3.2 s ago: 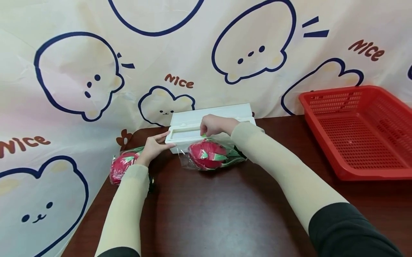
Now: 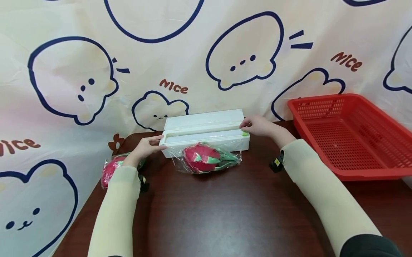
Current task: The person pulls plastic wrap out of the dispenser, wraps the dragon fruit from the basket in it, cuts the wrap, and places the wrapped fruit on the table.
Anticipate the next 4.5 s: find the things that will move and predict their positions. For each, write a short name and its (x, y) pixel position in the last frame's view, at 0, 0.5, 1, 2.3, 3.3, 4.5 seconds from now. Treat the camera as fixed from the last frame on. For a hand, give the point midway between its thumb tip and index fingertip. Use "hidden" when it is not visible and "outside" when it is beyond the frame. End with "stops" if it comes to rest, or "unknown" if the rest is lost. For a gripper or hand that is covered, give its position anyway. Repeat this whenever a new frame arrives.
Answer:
clear plastic wrap sheet: (207, 155) (207, 155) (206, 154) (205, 154) (204, 158) (205, 163)
left hand: (161, 140) (163, 143) (167, 146) (169, 148) (185, 151) (185, 156)
right hand: (237, 130) (236, 137) (236, 139) (227, 141) (213, 155) (220, 158)

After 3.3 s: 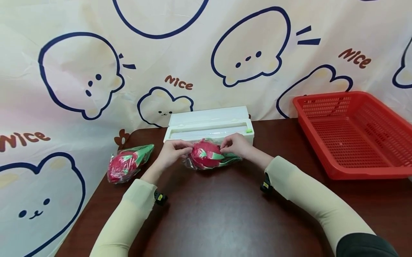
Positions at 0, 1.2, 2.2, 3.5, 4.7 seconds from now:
left hand: (189, 147) (190, 152) (197, 159) (197, 155) (183, 162)
right hand: (217, 151) (224, 155) (235, 164) (220, 158) (222, 157)

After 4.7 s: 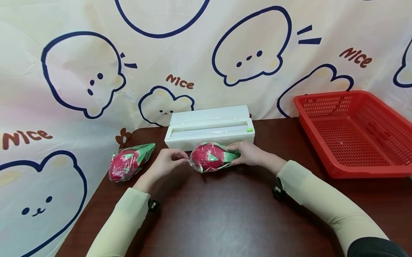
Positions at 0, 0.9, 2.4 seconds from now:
left hand: (184, 160) (190, 148) (195, 156)

